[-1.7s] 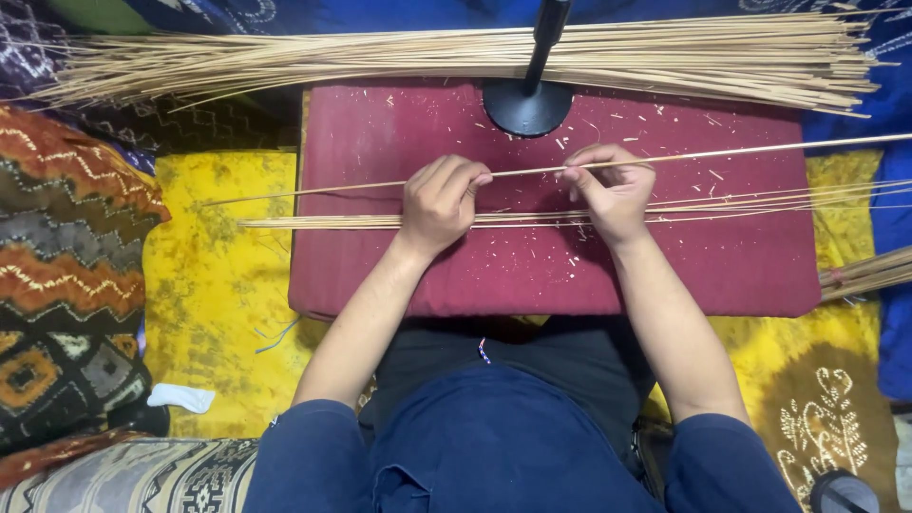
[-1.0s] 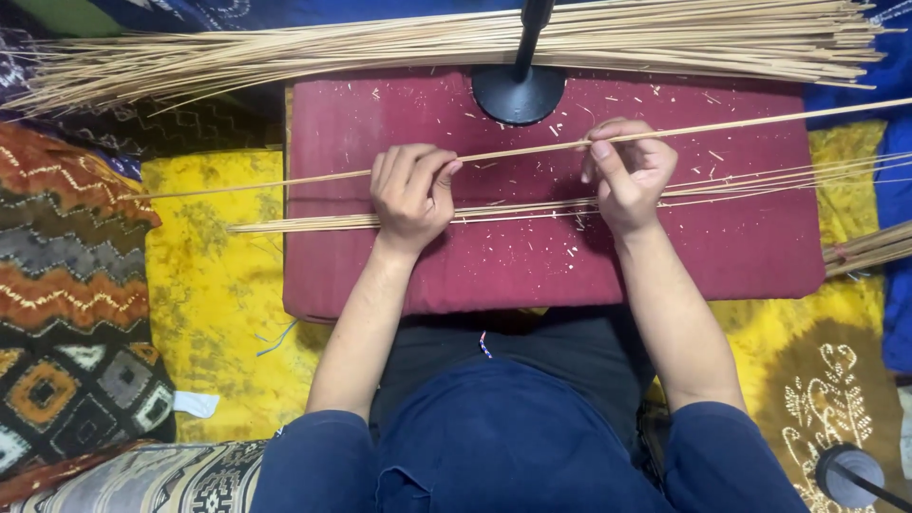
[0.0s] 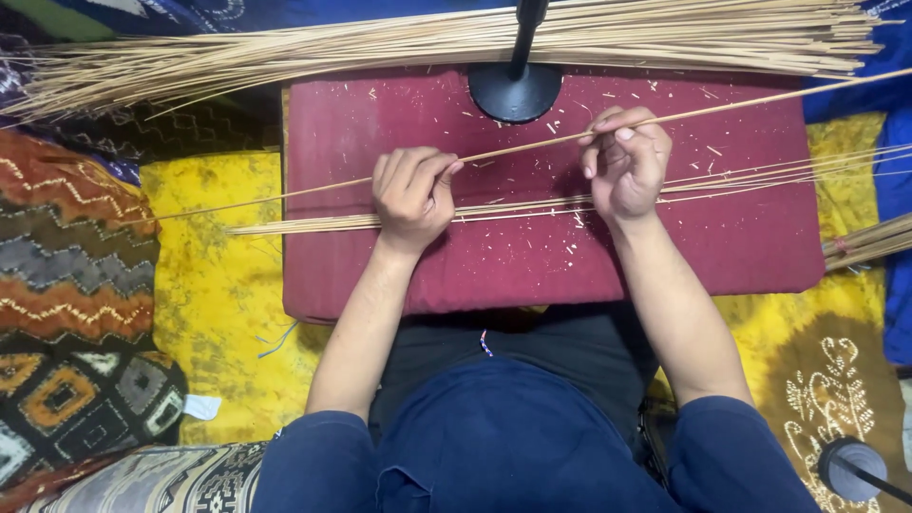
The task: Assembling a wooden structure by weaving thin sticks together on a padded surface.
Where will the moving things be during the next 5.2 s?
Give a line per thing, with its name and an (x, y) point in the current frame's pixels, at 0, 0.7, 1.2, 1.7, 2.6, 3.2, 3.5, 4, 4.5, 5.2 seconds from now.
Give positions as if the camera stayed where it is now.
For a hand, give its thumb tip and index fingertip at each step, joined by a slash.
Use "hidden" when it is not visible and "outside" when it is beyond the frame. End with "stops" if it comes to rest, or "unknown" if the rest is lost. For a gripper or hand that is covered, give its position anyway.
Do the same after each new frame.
long thin wooden stick: (519, 148) (522, 146) (519, 149) (520, 148) (558, 156) (548, 171) (493, 179) (385, 207) (363, 209) (356, 211)
left hand: (457, 160)/(457, 161) (455, 158)/(454, 160) (457, 160)/(456, 163) (455, 163)/(456, 165) (487, 173)/(489, 168) (475, 177)/(487, 172) (471, 177)/(483, 175) (474, 182)/(488, 175) (472, 183)/(486, 176) (468, 185)/(484, 177)
right hand: (623, 131)/(602, 131) (614, 135)/(597, 127) (609, 126)/(597, 122) (611, 127)/(596, 123) (539, 165)/(526, 159) (545, 186)/(527, 188) (542, 192)/(539, 182) (529, 174)/(527, 176) stops

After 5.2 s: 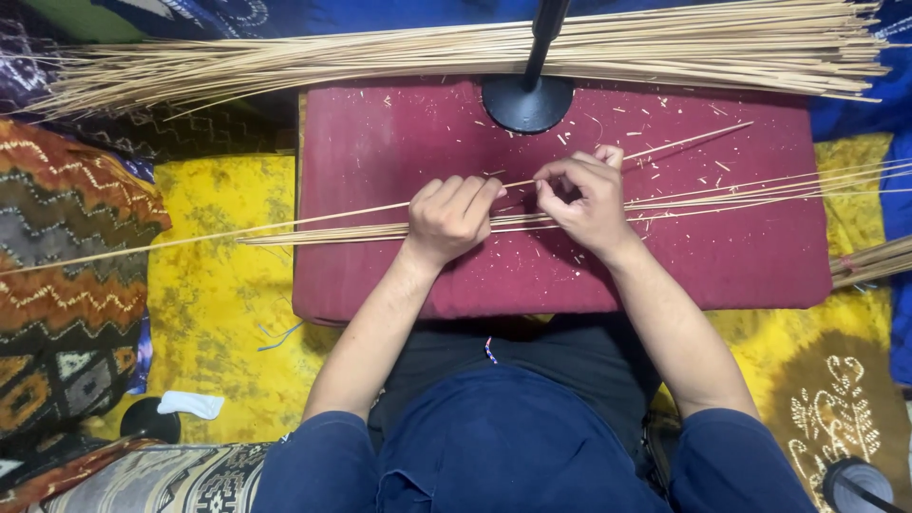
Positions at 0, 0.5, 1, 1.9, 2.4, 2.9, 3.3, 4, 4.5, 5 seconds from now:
long thin wooden stick: (368, 211) (382, 207) (383, 209) (382, 209) (374, 208) (378, 206) (379, 209) (357, 211) (356, 211) (503, 189)
left hand: (479, 188)/(495, 180) (485, 186)/(497, 181) (482, 187)/(494, 181) (477, 194)/(495, 182) (487, 193)/(503, 185) (491, 195)/(503, 186) (484, 194)/(501, 181) (493, 191)/(505, 183) (487, 194)/(503, 183) (459, 201)/(470, 191)
right hand: (536, 182)/(536, 179) (526, 182)/(533, 180) (536, 176)/(535, 181) (538, 181)/(537, 179) (538, 188)/(549, 198) (537, 194)/(546, 199) (550, 176)/(546, 176) (539, 184)/(539, 185) (541, 185)/(536, 184) (615, 186)/(604, 172)

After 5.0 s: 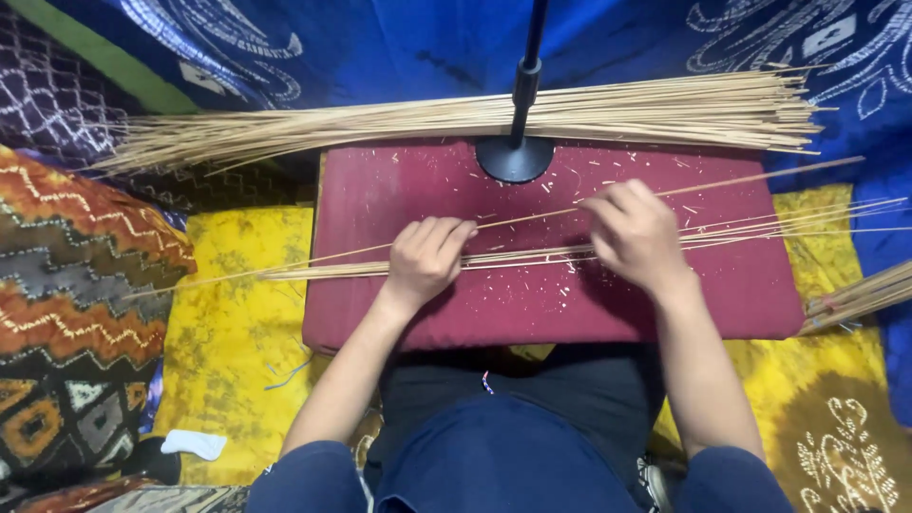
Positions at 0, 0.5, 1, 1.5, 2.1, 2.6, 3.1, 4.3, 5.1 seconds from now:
long thin wooden stick: (499, 224) (537, 246) (520, 251) (525, 236) (598, 244) (609, 242) (600, 245) (608, 252) (621, 245)
left hand: (459, 233)/(469, 225) (389, 260)/(402, 248) (384, 270)/(393, 254) (325, 252)/(338, 252) (431, 257)/(433, 250) (430, 263)/(434, 254) (473, 264)/(477, 258) (445, 266)/(455, 260) (441, 249)/(439, 250)
right hand: (599, 221)/(588, 209) (647, 245)/(632, 242) (620, 252)/(612, 241) (652, 235)/(639, 229) (602, 241)/(592, 242) (558, 243)/(553, 249) (552, 250)/(547, 254) (554, 247)/(552, 253) (568, 241)/(560, 244)

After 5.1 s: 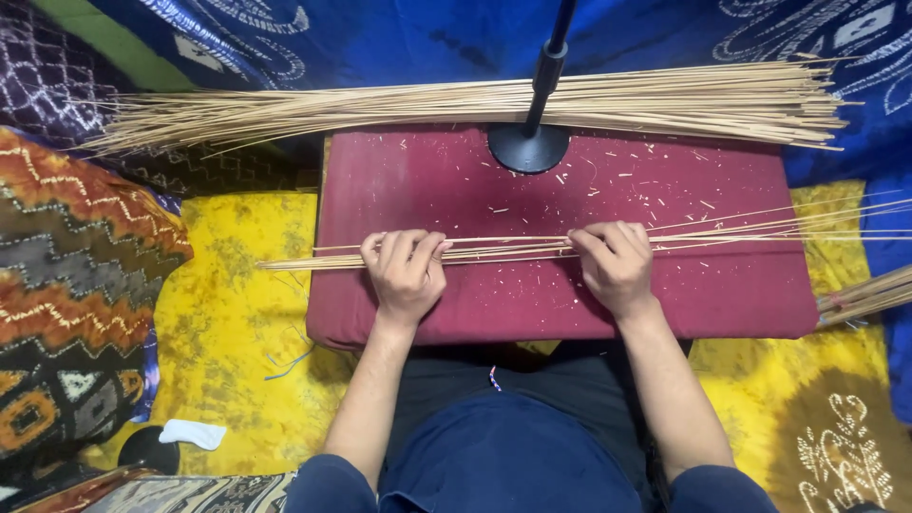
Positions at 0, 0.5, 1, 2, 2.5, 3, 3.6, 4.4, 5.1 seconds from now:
long thin wooden stick: (634, 238) (639, 237) (606, 206) (447, 224) (455, 198) (462, 195) (485, 198) (476, 199) (470, 217)
left hand: (448, 238)/(445, 238) (453, 241)/(456, 240) (404, 219)/(403, 220) (500, 218)/(504, 211) (504, 196)/(507, 196) (525, 198)/(525, 199) (520, 200)/(521, 201) (514, 202)/(518, 202) (526, 213)/(525, 206)
right hand: (578, 232)/(570, 235) (579, 233)/(560, 236) (631, 203)/(634, 203) (567, 203)/(567, 201) (595, 194)/(593, 196) (580, 190)/(577, 199) stops

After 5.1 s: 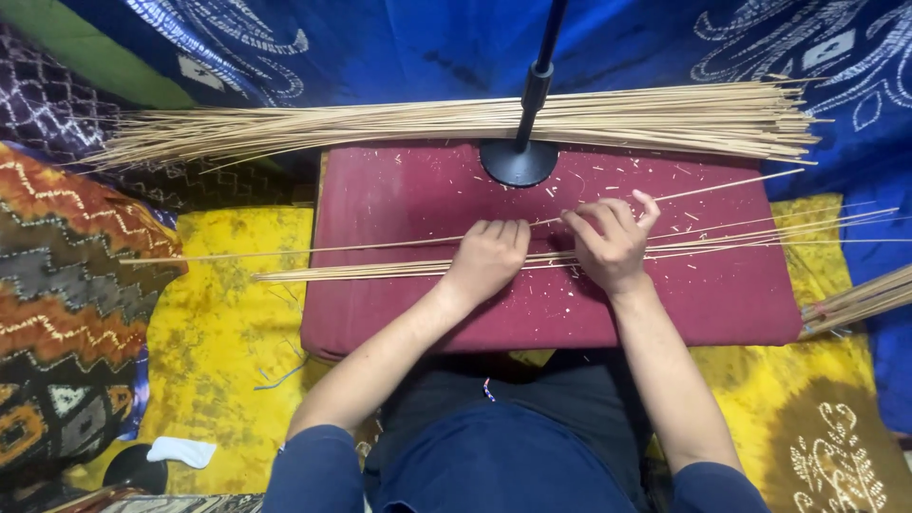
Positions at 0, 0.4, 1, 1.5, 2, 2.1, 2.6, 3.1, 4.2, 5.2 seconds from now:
long thin wooden stick: (467, 237) (478, 232) (502, 213) (555, 198) (557, 198) (557, 197) (557, 198) (545, 201) (550, 223) (544, 233)
left hand: (522, 232)/(521, 225) (519, 223)/(518, 215) (513, 210)/(513, 207) (497, 210)/(506, 203) (491, 211)/(503, 206) (490, 210)/(502, 207) (480, 210)/(493, 203) (495, 212)/(499, 208) (506, 223)/(513, 223) (522, 221)/(535, 224)
right hand: (575, 209)/(568, 216) (582, 206)/(573, 215) (628, 200)/(677, 193) (609, 191)/(612, 185) (561, 187)/(584, 159) (548, 195)/(573, 163) (610, 189)/(706, 185) (593, 182)/(692, 167) (546, 221)/(590, 189) (574, 251)/(530, 236)

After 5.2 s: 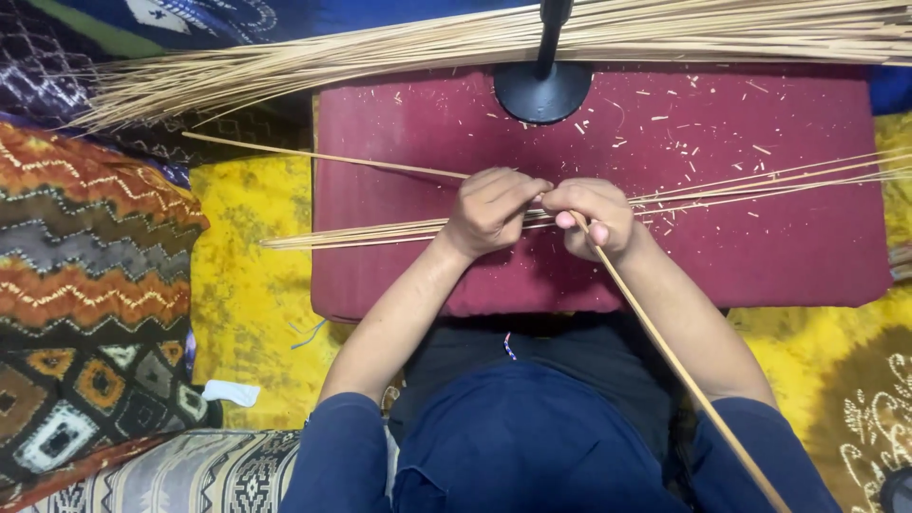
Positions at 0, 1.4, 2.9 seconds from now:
right hand: (587, 231)/(540, 205) (564, 204)/(604, 241) (564, 223)/(535, 207)

